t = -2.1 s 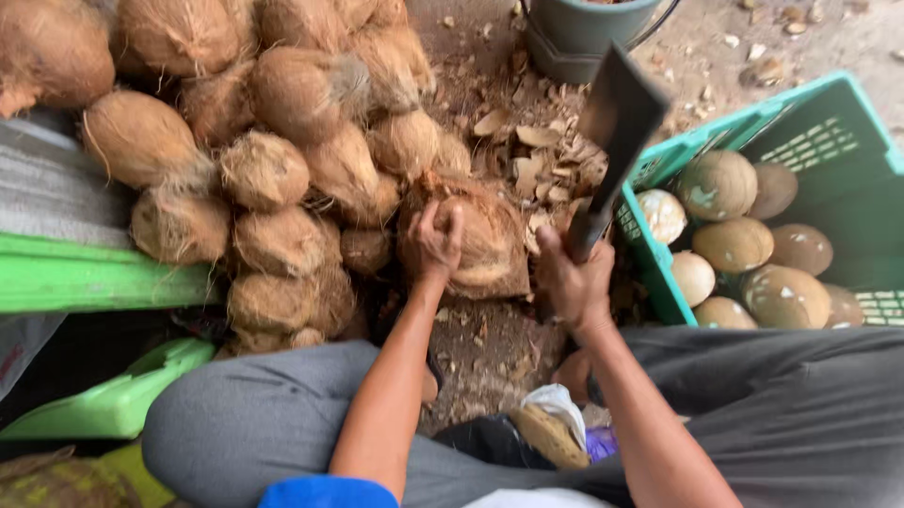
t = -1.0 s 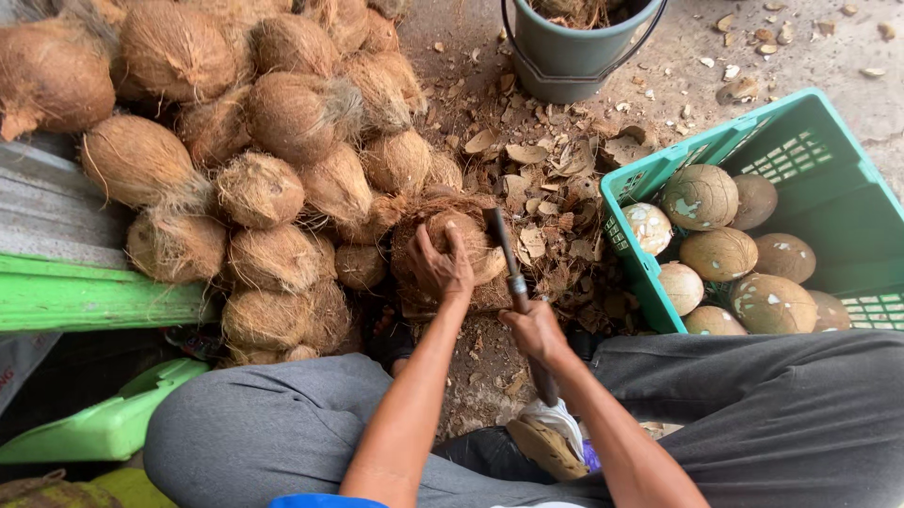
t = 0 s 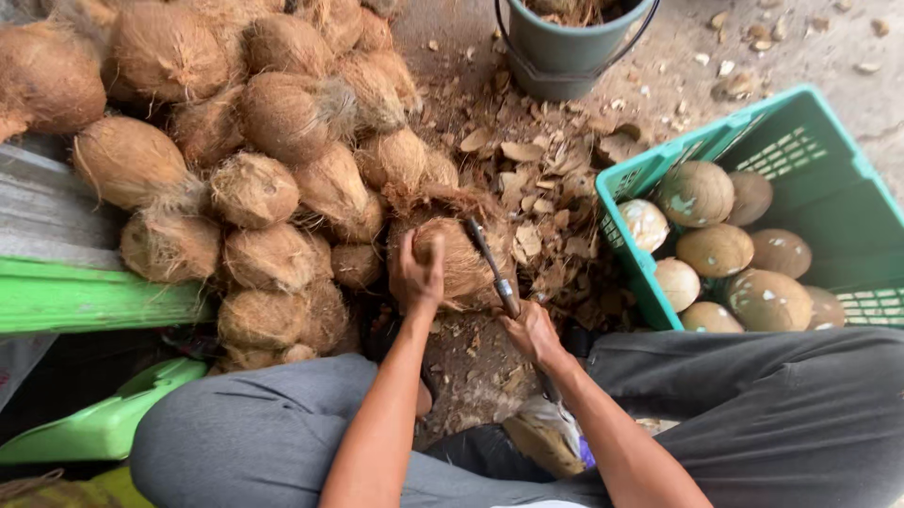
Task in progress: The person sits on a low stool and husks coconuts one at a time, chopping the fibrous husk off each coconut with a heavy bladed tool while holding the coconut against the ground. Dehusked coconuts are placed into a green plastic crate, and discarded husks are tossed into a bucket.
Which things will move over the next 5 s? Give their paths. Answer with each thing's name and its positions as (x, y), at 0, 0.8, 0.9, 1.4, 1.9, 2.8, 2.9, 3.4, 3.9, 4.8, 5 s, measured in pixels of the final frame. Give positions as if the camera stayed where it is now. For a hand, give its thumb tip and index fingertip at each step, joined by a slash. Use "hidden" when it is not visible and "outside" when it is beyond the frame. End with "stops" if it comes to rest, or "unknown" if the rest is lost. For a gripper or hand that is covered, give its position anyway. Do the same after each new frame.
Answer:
brown coconut: (448, 257) (445, 242) (440, 241) (430, 245) (435, 246) (433, 246) (435, 245) (439, 246) (427, 249) (429, 234) (428, 234)
wooden-handled cleaver: (504, 288) (506, 281) (511, 271) (496, 285) (502, 275) (512, 273) (492, 291) (500, 273) (490, 275) (540, 252) (540, 252)
left hand: (439, 237)/(410, 227) (453, 227)/(431, 219) (445, 224)/(421, 217) (424, 225)/(410, 221) (432, 224)/(408, 225) (416, 221)/(399, 237) (426, 219)/(395, 231) (434, 217)/(411, 219) (405, 219)/(402, 230) (457, 244)/(415, 212) (455, 240)/(415, 210)
right hand: (498, 313)/(499, 309) (489, 303)/(501, 321) (493, 298)/(511, 317) (489, 310)/(501, 317) (486, 291)/(494, 311) (486, 294)/(489, 309) (473, 316)/(486, 331) (489, 302)/(504, 318) (485, 306)/(495, 300) (467, 268)/(455, 220) (459, 268)/(458, 239)

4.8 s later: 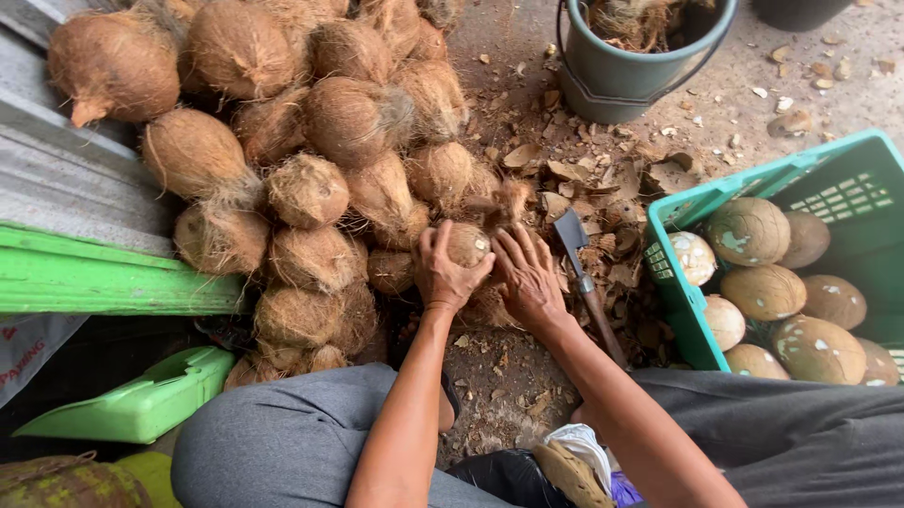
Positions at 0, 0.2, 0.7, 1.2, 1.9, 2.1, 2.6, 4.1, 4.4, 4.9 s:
wooden-handled cleaver: (585, 284) (585, 284) (585, 284) (585, 284) (585, 284) (585, 284) (585, 284) (605, 243) (557, 289) (567, 281)
tuft of coconut husk: hidden hidden (486, 282) (488, 281) (496, 344) (520, 295) (523, 238) hidden hidden hidden
left hand: (491, 259)/(451, 223) (489, 256)/(452, 221) (483, 236)/(453, 216) (495, 245)/(463, 211) (460, 212)/(444, 221) (461, 222)/(439, 222) (461, 224)/(435, 223) (442, 232)/(426, 220) (467, 231)/(451, 239) (445, 222)/(425, 232)
right hand: (499, 284)/(493, 235) (492, 284)/(493, 254) (486, 281)/(496, 293) (488, 289)/(496, 289) (514, 368)/(525, 364) (533, 321)/(541, 302) (531, 262)/(543, 241) (580, 274)/(590, 260) (542, 315)/(552, 322) (546, 303)/(543, 311)

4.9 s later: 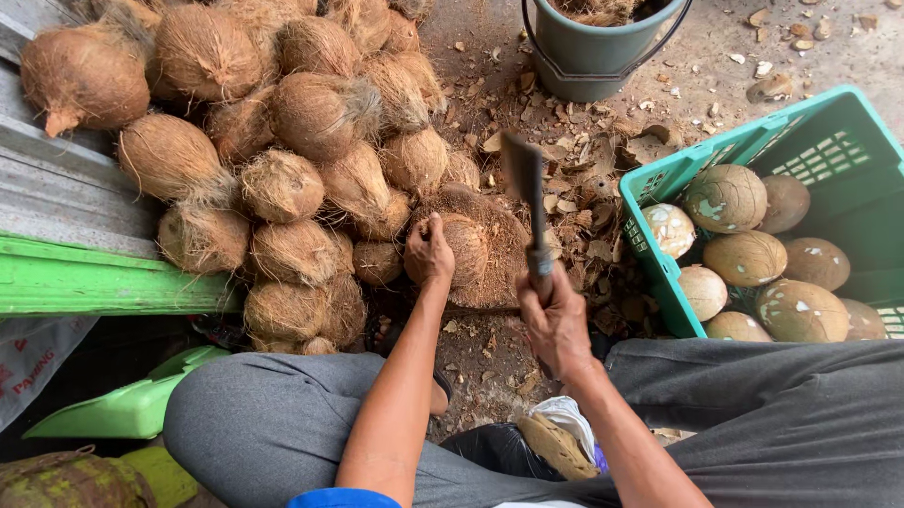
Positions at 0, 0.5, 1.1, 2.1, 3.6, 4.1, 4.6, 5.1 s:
wooden-handled cleaver: (540, 257) (524, 276) (525, 266) (511, 279) (515, 276) (533, 248) (558, 254) (518, 277)
left hand: (429, 210)/(412, 222) (435, 216)/(435, 227) (443, 213)/(445, 226) (442, 217)/(441, 228) (460, 228)/(450, 238) (446, 214)/(450, 222) (441, 218)/(443, 223) (442, 221)/(447, 228)
right hand: (525, 281)/(524, 289) (512, 292)/(514, 300) (516, 297)/(514, 301) (503, 294)/(506, 308) (510, 303)/(518, 303) (524, 282)/(535, 292) (529, 281)/(535, 301) (506, 290)/(511, 301)

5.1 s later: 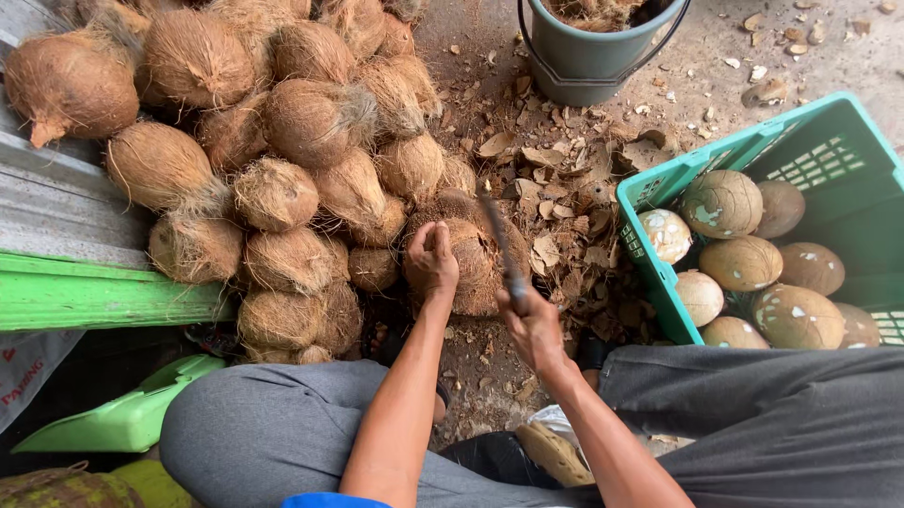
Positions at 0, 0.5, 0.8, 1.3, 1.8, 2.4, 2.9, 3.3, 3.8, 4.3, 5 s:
wooden-handled cleaver: (516, 285) (507, 287) (511, 290) (514, 288) (519, 279) (597, 244) (517, 269) (511, 274) (534, 261) (495, 279) (528, 266)
left hand: (438, 225)/(443, 232) (437, 222)/(436, 228) (443, 227)/(440, 233) (426, 230)/(428, 228) (416, 238)/(418, 241) (406, 231)/(408, 244) (429, 218)/(437, 235) (427, 219)/(438, 235) (433, 222)/(441, 240) (441, 219)/(441, 236) (427, 235)/(427, 234)
right hand: (503, 295)/(508, 306) (499, 303)/(501, 316) (497, 301)/(501, 313) (494, 307)/(515, 327) (501, 300)/(505, 314) (574, 266)/(579, 277) (503, 294)/(511, 309) (495, 298)/(510, 318) (503, 282)/(509, 305) (498, 296)/(495, 313) (511, 287)/(522, 301)

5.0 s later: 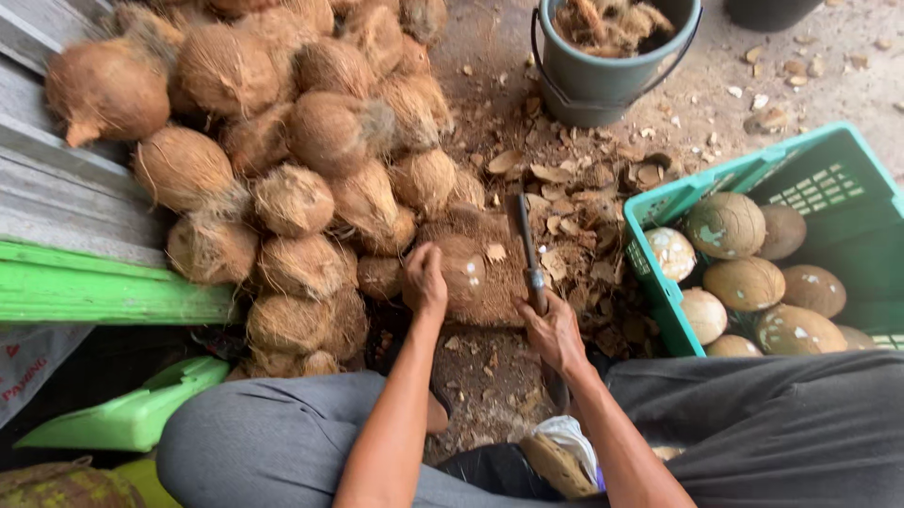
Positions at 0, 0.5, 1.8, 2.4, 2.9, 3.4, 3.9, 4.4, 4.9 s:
wooden-handled cleaver: (534, 279) (530, 282) (508, 293) (525, 279) (519, 287) (537, 276) (533, 287) (509, 284) (505, 292)
left hand: (434, 246)/(434, 246) (456, 244)/(437, 238) (437, 242)/(441, 247) (437, 242)/(437, 247) (457, 237)/(438, 245) (450, 240)/(443, 247) (444, 229)/(445, 248) (443, 225)/(442, 244) (444, 235)/(447, 253)
right hand: (516, 300)/(527, 314) (510, 309)/(511, 316) (500, 321)/(496, 324) (509, 299)/(521, 319) (502, 307)/(519, 323) (519, 298)/(523, 306) (513, 304)/(506, 303) (495, 308)/(504, 328) (498, 313)/(500, 323)

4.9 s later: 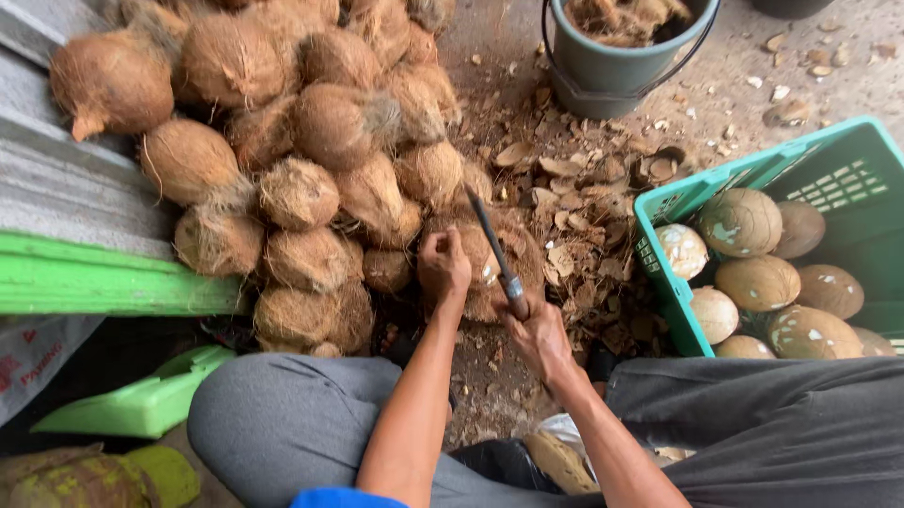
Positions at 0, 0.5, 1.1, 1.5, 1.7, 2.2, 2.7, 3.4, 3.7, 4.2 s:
wooden-handled cleaver: (511, 286) (532, 284) (554, 276) (578, 271) (522, 291) (533, 285) (546, 279) (531, 282) (527, 294) (539, 279)
left hand: (451, 228)/(454, 246) (455, 235)/(450, 242) (447, 229)/(455, 253) (450, 232)/(458, 256) (452, 223)/(458, 235) (455, 221)/(463, 234) (458, 227)/(465, 236) (455, 239)/(459, 253) (452, 225)/(462, 237) (468, 240)/(456, 235)
right hand: (504, 308)/(506, 318) (517, 305)/(526, 321) (523, 299)/(535, 325) (539, 295)/(542, 319) (503, 309)/(524, 332) (511, 308)/(516, 317) (523, 298)/(520, 301) (514, 304)/(529, 325) (519, 319)/(520, 329) (521, 304)/(526, 304)

